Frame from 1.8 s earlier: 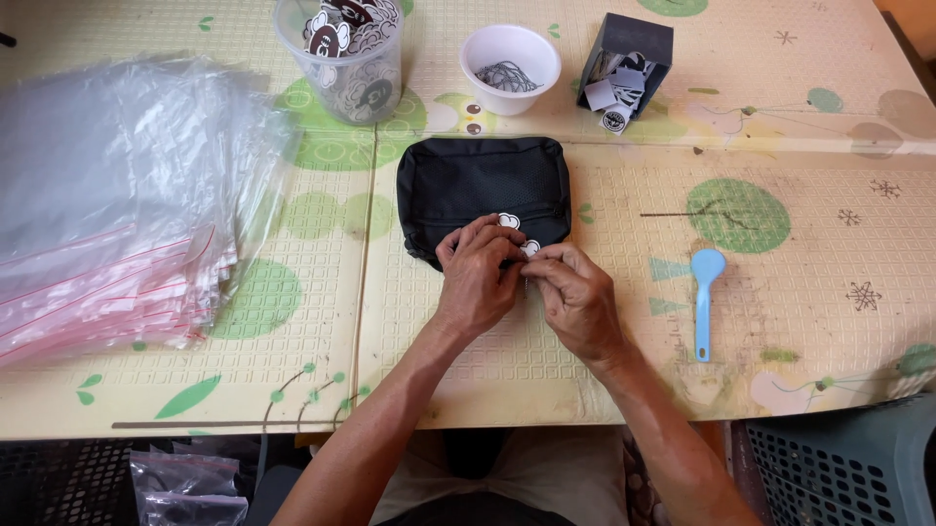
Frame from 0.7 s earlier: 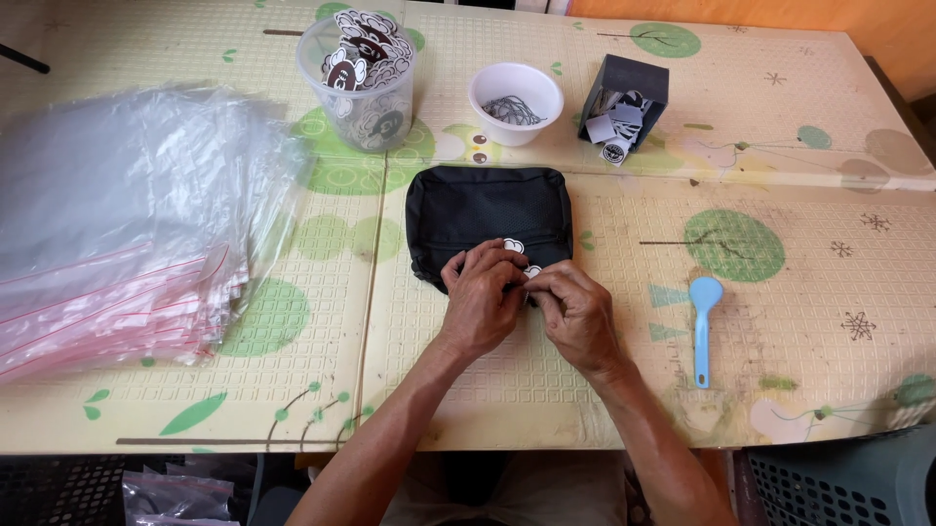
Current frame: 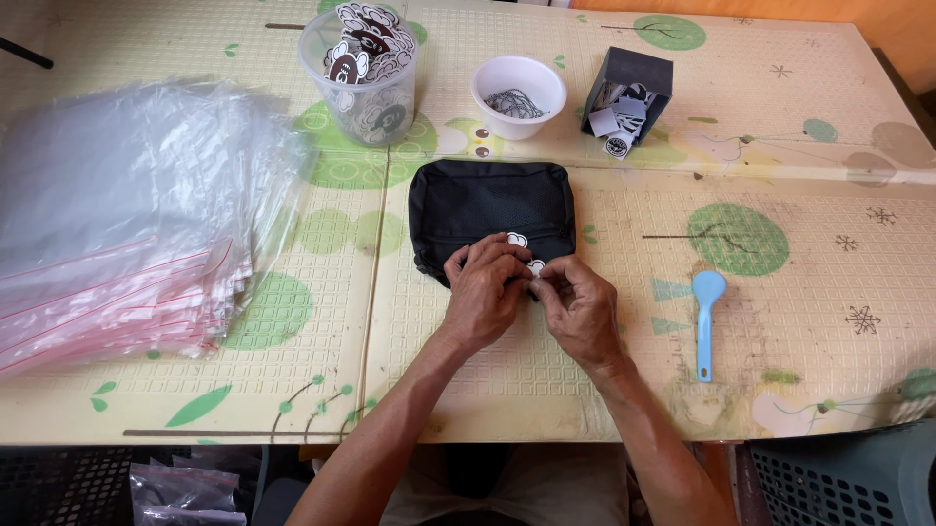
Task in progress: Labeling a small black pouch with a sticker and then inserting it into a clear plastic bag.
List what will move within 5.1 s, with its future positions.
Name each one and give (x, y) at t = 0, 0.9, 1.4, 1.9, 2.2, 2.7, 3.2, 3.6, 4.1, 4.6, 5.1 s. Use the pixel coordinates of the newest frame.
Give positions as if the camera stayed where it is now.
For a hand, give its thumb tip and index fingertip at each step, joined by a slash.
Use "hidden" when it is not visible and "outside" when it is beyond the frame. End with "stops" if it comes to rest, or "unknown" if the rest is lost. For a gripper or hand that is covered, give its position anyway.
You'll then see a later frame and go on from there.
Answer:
left hand: (528, 282)/(531, 279) (526, 277)/(526, 277) (523, 280)/(520, 275) (521, 286)/(522, 280) (519, 282)/(521, 273) (522, 281)/(523, 277) (523, 280)/(520, 277) (507, 280)/(515, 270) (522, 293)/(521, 288) (520, 284)/(512, 281) (515, 283)/(503, 287)

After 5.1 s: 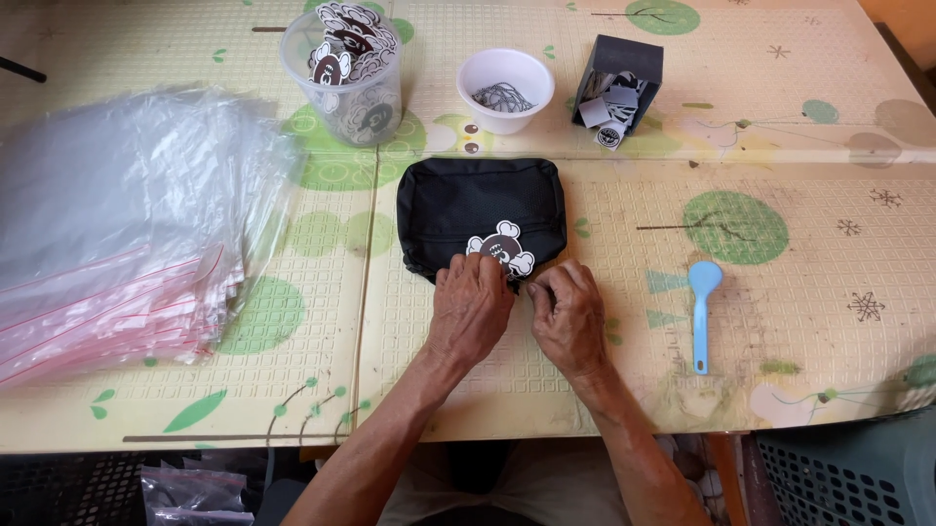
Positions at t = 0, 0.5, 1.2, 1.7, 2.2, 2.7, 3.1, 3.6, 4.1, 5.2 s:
small black pouch: (483, 219) (480, 223) (485, 247) (483, 244) stops
skull and crossbones tag: (500, 251) (490, 292) stops
white NAWRI sticker: hidden hidden hidden hidden hidden (614, 92) (596, 148) (524, 200) (416, 263) (401, 272)
white NAWRI sticker: hidden hidden hidden hidden hidden hidden (607, 166) (535, 214) (437, 272) (563, 133)
left hand: (504, 280)/(492, 285) (440, 250)/(414, 233) (428, 263)/(402, 250) (425, 259)/(402, 249) (423, 259)/(402, 248) (423, 260)/(401, 249) (423, 262)/(401, 252) (418, 259)/(398, 244) (438, 275)/(431, 261) (426, 272)/(425, 260)
right hand: (532, 283)/(537, 290) (546, 261)/(561, 241) (617, 184)/(618, 174) (605, 97)/(616, 82) (603, 115)/(609, 97) (629, 136)/(635, 110) (625, 158)/(643, 146) (557, 202)/(563, 188) (468, 249)/(465, 239) (452, 253)/(441, 244)

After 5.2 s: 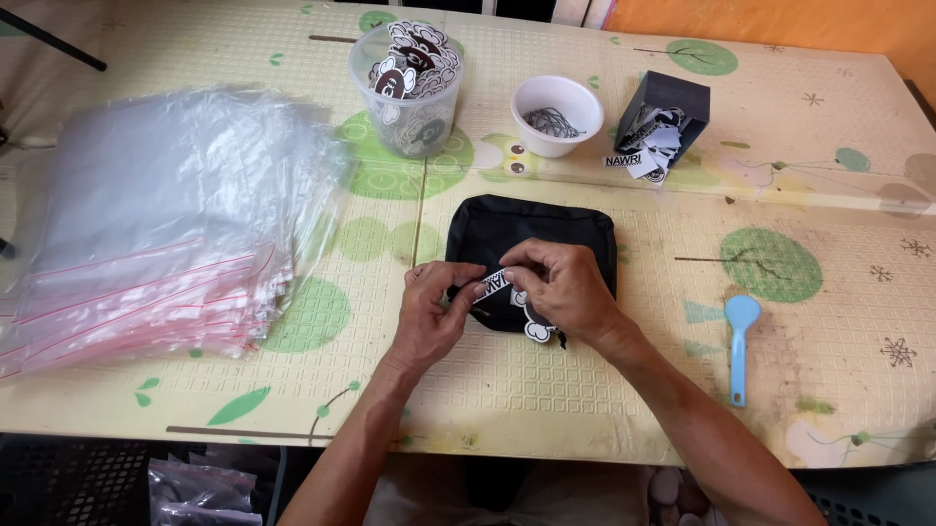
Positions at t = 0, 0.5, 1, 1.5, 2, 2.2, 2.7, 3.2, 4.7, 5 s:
small black pouch: (531, 260) (531, 260) (531, 260) (533, 264) (529, 270) (524, 271) (543, 285) (539, 284) (593, 305) (600, 305)
white NAWRI sticker: (493, 283) (480, 298) (489, 274) (517, 253) (508, 259) (598, 304) stops
clear plastic zip bag: hidden hidden hidden hidden hidden hidden hidden (150, 203) outside (373, 327)
left hand: (484, 284)/(484, 272) (468, 284)/(468, 264) (458, 272)/(453, 254) (468, 283)/(464, 257) (459, 290)/(462, 262) (456, 291)/(460, 263) (456, 291)/(454, 269) (126, 271)/(146, 268) (209, 179)/(228, 183) (512, 333)/(513, 342)
right hand: (509, 267)/(500, 257) (496, 287)/(496, 282) (512, 266)/(513, 261) (537, 245)/(534, 238) (521, 258)/(526, 244) (574, 259)/(587, 239) (603, 294)/(614, 270) (607, 299)/(613, 276) (663, 325)/(670, 303) (666, 324)/(673, 303)

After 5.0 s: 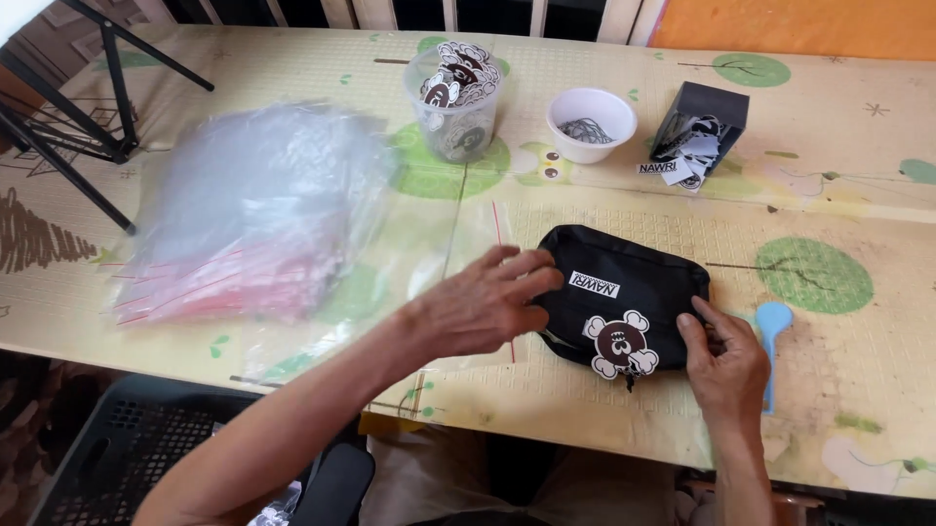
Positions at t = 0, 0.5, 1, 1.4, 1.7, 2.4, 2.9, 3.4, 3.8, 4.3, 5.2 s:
small black pouch: (622, 300) (629, 295) (627, 294) (628, 295) (627, 299) (614, 316) (610, 321) (603, 322) (592, 321) (574, 318) (572, 302)
skull and crossbones tag: (620, 343) (620, 343) (620, 343) (620, 343) (620, 343) (635, 368) (634, 368) (632, 368) (621, 366) (593, 360) (594, 343)
white NAWRI sticker: (594, 285) (594, 285) (594, 285) (594, 285) (594, 285) (592, 304) (588, 307) (584, 310) (571, 311) (552, 305) (545, 293)
clear plastic zip bag: (402, 292) (416, 303) (419, 281) (424, 280) (415, 279) (419, 285) (422, 275) (420, 280) (425, 282) (426, 271) (427, 268)
left hand: (525, 308)/(525, 316) (512, 311)/(495, 286) (506, 274)/(503, 262) (486, 277)/(513, 262) (500, 270)/(499, 265) (507, 287)/(531, 257) (509, 300)/(529, 248) (502, 292)/(531, 254) (512, 305)/(530, 260) (505, 298)/(524, 255) (488, 312)/(492, 295)
right hand: (685, 319)/(695, 300) (702, 317)/(714, 296) (703, 315)/(711, 297) (705, 316)/(712, 298) (706, 322)/(710, 302) (696, 325)/(702, 301) (695, 322)/(696, 290) (687, 311)/(687, 288) (673, 306)/(679, 279) (618, 323)/(648, 289) (516, 339)/(516, 343)

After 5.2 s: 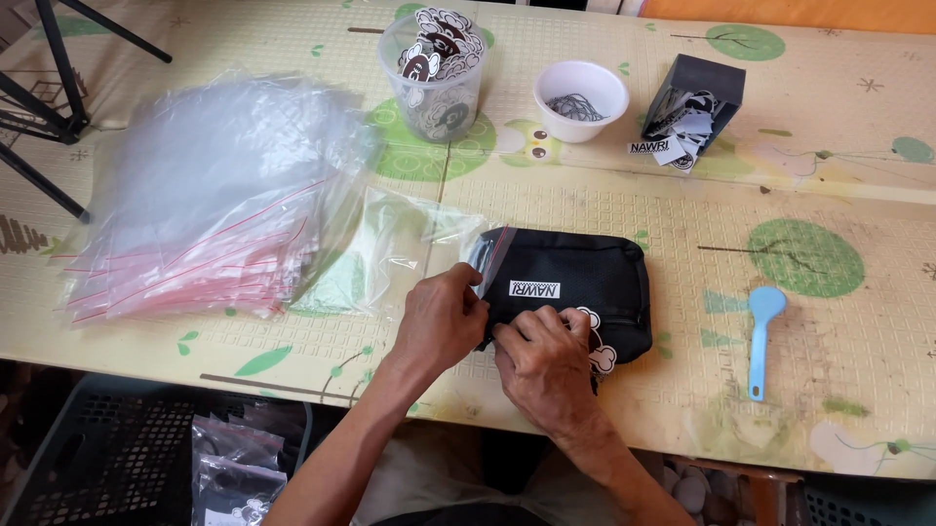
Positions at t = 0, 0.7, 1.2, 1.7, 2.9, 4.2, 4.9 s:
small black pouch: (562, 295) (558, 295) (556, 297) (552, 298) (527, 309) (551, 285) (543, 279)
skull and crossbones tag: (585, 340) (574, 344) (567, 348) (567, 351) (539, 355) (548, 329) (553, 321)
white NAWRI sticker: (534, 289) (531, 288) (529, 288) (526, 291) (507, 292) (528, 271) (524, 269)
clear plastic zip bag: (407, 260) (409, 263) (405, 255) (406, 261) (401, 255) (424, 220) (426, 222)
left hand: (474, 305)/(477, 287) (483, 306)/(485, 292) (473, 297)/(475, 290) (476, 298)/(476, 290) (519, 238)/(518, 207) (447, 307)/(446, 303) (449, 312)/(450, 313)
right hand: (503, 334)/(503, 339) (471, 337)/(483, 338) (588, 335)/(635, 276) (530, 363)/(578, 304) (603, 320)/(616, 286) (462, 303)/(460, 299) (464, 290)/(476, 278)

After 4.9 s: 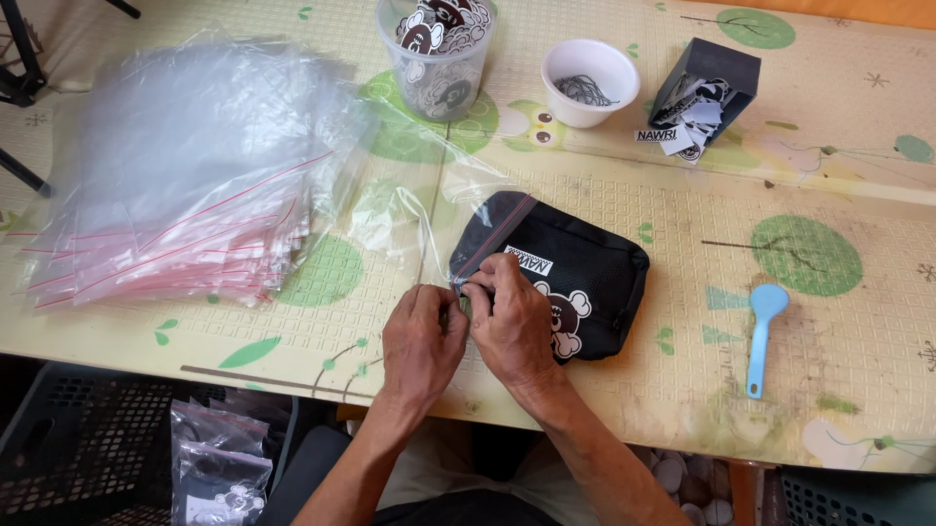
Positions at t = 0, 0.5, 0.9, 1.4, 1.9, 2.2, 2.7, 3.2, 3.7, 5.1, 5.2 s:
small black pouch: (550, 273) (551, 272) (547, 271) (553, 280) (560, 282) (546, 274) (510, 261) (507, 265) (505, 273) (509, 285) (513, 280)
skull and crossbones tag: (559, 317) (564, 314) (536, 312) (556, 328) (567, 323) (554, 317) (525, 294) (520, 295) (523, 305) (543, 315) (544, 314)
white NAWRI sticker: (528, 262) (527, 260) (523, 258) (530, 266) (537, 266) (526, 258) (495, 244) (486, 249) (482, 258) (481, 270) hidden
clear plastic zip bag: (427, 209) (427, 209) (421, 210) (416, 235) (418, 230) (414, 227) (415, 233) (412, 246) (424, 252) stops
left hand: (449, 305)/(451, 307) (449, 305)/(451, 310) (456, 309)/(455, 313) (484, 323)/(481, 326) (487, 353)/(517, 199) (485, 342)/(525, 199) (502, 335)/(529, 196) (515, 196)/(500, 202) (519, 225)/(519, 210) (542, 228)/(542, 190) (541, 260)/(532, 228)
right hand: (466, 282)/(480, 271) (468, 282)/(481, 270) (515, 285)/(528, 269) (627, 301)/(658, 267) (605, 367)/(620, 289) (591, 350)/(609, 287) (554, 333)/(570, 273) (537, 330)/(529, 305) (541, 332)/(531, 307) (577, 296)/(596, 259) (560, 342)/(574, 295)

